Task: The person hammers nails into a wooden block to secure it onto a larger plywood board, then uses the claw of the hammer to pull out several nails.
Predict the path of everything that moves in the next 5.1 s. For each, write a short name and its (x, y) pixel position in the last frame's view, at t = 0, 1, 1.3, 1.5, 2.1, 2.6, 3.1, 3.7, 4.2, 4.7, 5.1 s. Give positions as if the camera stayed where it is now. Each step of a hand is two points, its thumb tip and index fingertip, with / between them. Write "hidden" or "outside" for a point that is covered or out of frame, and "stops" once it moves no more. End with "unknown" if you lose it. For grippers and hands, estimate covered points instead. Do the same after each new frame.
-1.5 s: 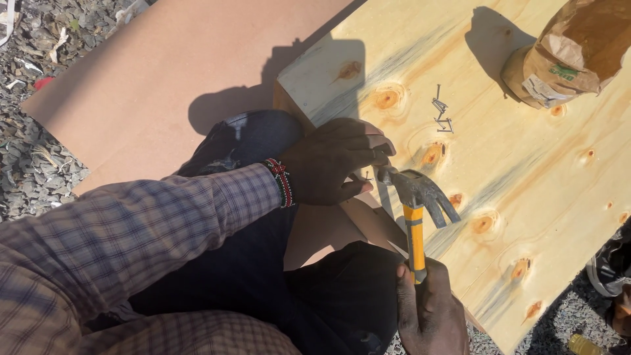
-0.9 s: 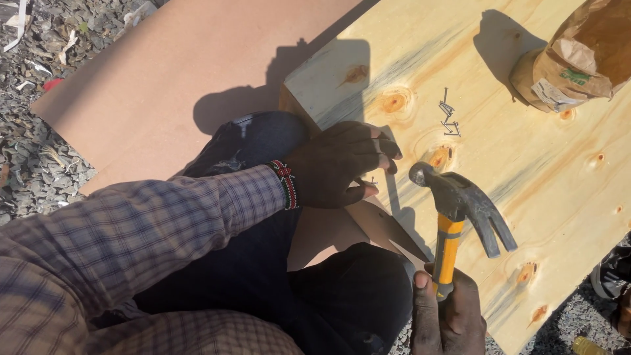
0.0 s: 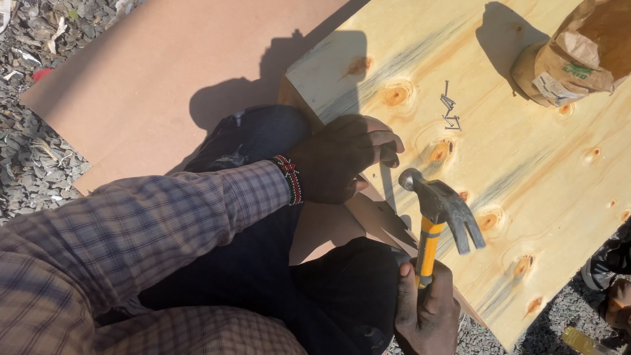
claw hammer with yellow and black handle: (428, 247) (554, 273) (550, 285) (556, 295) (553, 293) (552, 287) (547, 293) (491, 323) (463, 318) (458, 317) (485, 348)
small steel nail: hidden hidden hidden hidden hidden (464, 182) hidden hidden hidden (430, 240) (431, 244)
left hand: (368, 187)/(390, 163) (427, 116)/(429, 105) (419, 76)/(447, 77) unknown
right hand: (406, 270)/(414, 268) (519, 280)/(511, 276) (512, 285)/(507, 288) (517, 288)/(511, 293) (517, 284)/(512, 292) (510, 283)/(508, 288) (504, 287)/(505, 290) (462, 351)/(509, 320) (441, 354)/(472, 318) (435, 351)/(467, 314) outside/(485, 344)

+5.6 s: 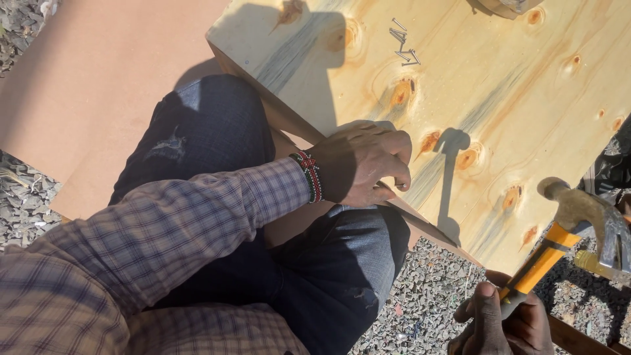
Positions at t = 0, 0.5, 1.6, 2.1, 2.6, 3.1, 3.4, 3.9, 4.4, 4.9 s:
claw hammer with yellow and black handle: (532, 270) (588, 218) (580, 188) (584, 200) (442, 245) (429, 251) (492, 303) (408, 255) (436, 249) (401, 265)
left hand: (390, 189)/(399, 185) (388, 188)/(401, 182) (398, 188)/(405, 183) (399, 195)/(403, 185) (392, 193)/(394, 177) (386, 194)/(391, 177) (401, 191)/(405, 179) (386, 174)/(415, 157) (389, 199)/(431, 134) (386, 81)/(391, 61)
right hand: (489, 282)/(501, 271) (554, 211)/(558, 230) (554, 184)/(554, 186) (561, 197)/(564, 199) (429, 268)/(418, 289) (417, 276)/(414, 294) (447, 295)/(437, 301) (404, 278)/(402, 291) (414, 270)/(412, 296) (384, 282)/(378, 291)

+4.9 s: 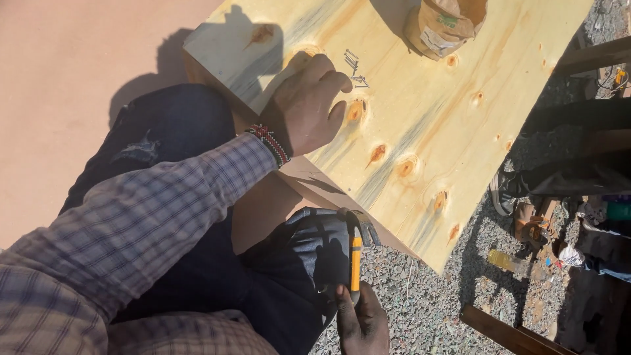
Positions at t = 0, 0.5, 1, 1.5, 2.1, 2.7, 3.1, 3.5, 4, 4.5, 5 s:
claw hammer with yellow and black handle: (356, 273) (363, 290) (352, 274) (387, 304) (413, 318) (446, 316) (433, 304) (448, 320) (470, 304) (482, 242) (467, 236)
small steel nail: hidden hidden hidden (398, 193) hidden hidden hidden hidden (408, 227) stops
left hand: (343, 109)/(347, 92) (356, 49)/(354, 42) (342, 29)/(345, 30) (400, 203)/(405, 203) (407, 233)/(404, 238) (407, 230)/(399, 237) (405, 230)/(390, 228) (398, 227)/(390, 225) (387, 253)/(425, 209) (402, 245)/(429, 202) (403, 241)/(427, 200)
right hand: (341, 290)/(335, 299) (348, 307)/(351, 309) (335, 287)/(333, 297) (364, 308)/(356, 308) (388, 320)/(382, 318) (428, 316)/(415, 306) (416, 317)/(450, 294) (418, 323)/(458, 304) (452, 298)/(451, 298) (482, 222)/(468, 235) (466, 224)/(457, 229)

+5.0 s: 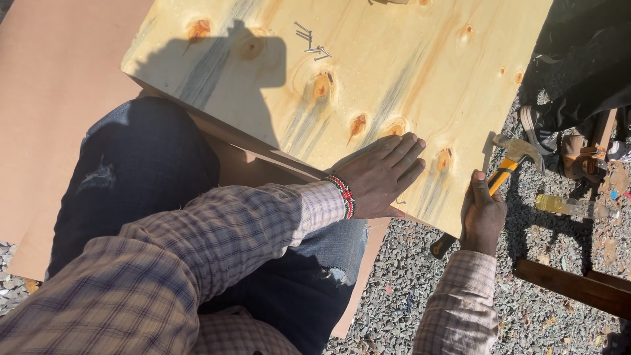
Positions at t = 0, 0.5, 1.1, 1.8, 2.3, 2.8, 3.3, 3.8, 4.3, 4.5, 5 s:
claw hammer with yellow and black handle: (488, 189) (488, 190) (515, 242) (512, 255) (504, 166) (495, 164) (496, 168) (466, 263) (460, 264) (475, 273) (498, 317)
left hand: (408, 213)/(426, 164) (405, 215)/(423, 165) (397, 223)/(421, 165) (399, 223)/(423, 166) (402, 221)/(422, 163) (399, 218)/(419, 160) (399, 217)/(420, 159) (394, 201)/(417, 163) (395, 195)/(418, 166) (399, 208)/(419, 166) (398, 218)/(424, 164)
right hand: (483, 177)/(476, 184) (483, 177)/(473, 182) (499, 235)/(483, 233) (494, 242)/(481, 238) (495, 143)/(497, 179) (488, 143)/(479, 167) (489, 148)/(482, 170) (457, 251)/(440, 257) (450, 266)/(451, 274) (456, 269)/(451, 284) (470, 281)/(455, 284)

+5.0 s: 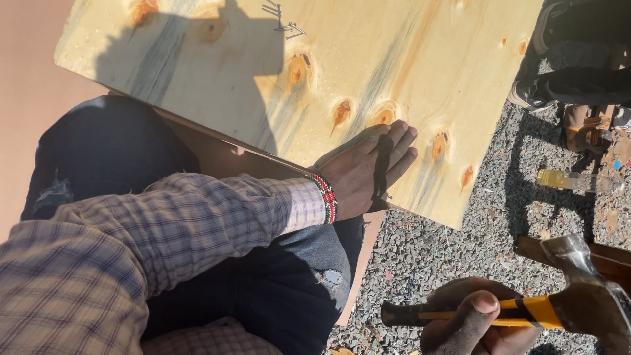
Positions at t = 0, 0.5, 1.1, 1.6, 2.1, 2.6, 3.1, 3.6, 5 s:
claw hammer with yellow and black handle: (498, 313) (404, 248) (363, 269) (364, 275) (366, 274) (446, 315) (468, 289) (483, 277) (466, 257)
left hand: (392, 205)/(418, 146) (390, 185)/(415, 143) (354, 125)/(355, 118) (309, 17)/(311, 11) (405, 98)/(426, 84) (447, 173)/(455, 180) (442, 186)/(444, 191) (441, 186)/(436, 186) (443, 176)/(435, 183)
right hand: (468, 276)/(453, 277) (386, 242)/(384, 254) (349, 258)/(347, 263) (350, 262)/(344, 264) (355, 261)/(351, 264) (405, 295)/(399, 311) (429, 301)/(423, 292) (455, 295)/(463, 275) (450, 274)/(485, 246)

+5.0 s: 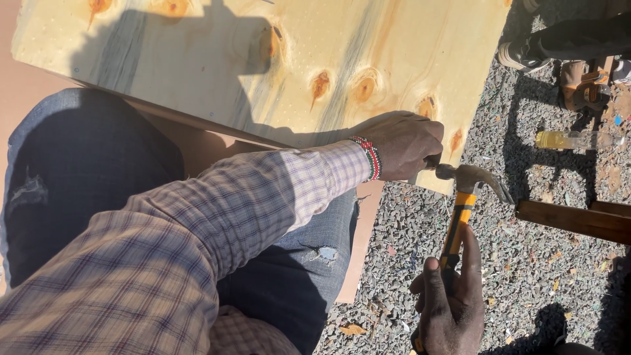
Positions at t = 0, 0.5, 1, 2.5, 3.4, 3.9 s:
claw hammer with yellow and black handle: (454, 240) (506, 264) (473, 251) (433, 206) (421, 140) (421, 140)
left hand: (429, 157)/(422, 164) (431, 158)/(427, 168) (424, 167)/(425, 165) (416, 129)/(440, 107) (348, 203)/(367, 184) outside
right hand: (438, 258)/(474, 226) (458, 271)/(516, 255) (446, 268)/(498, 251) (406, 228)/(448, 191) (364, 306)/(349, 292) unknown

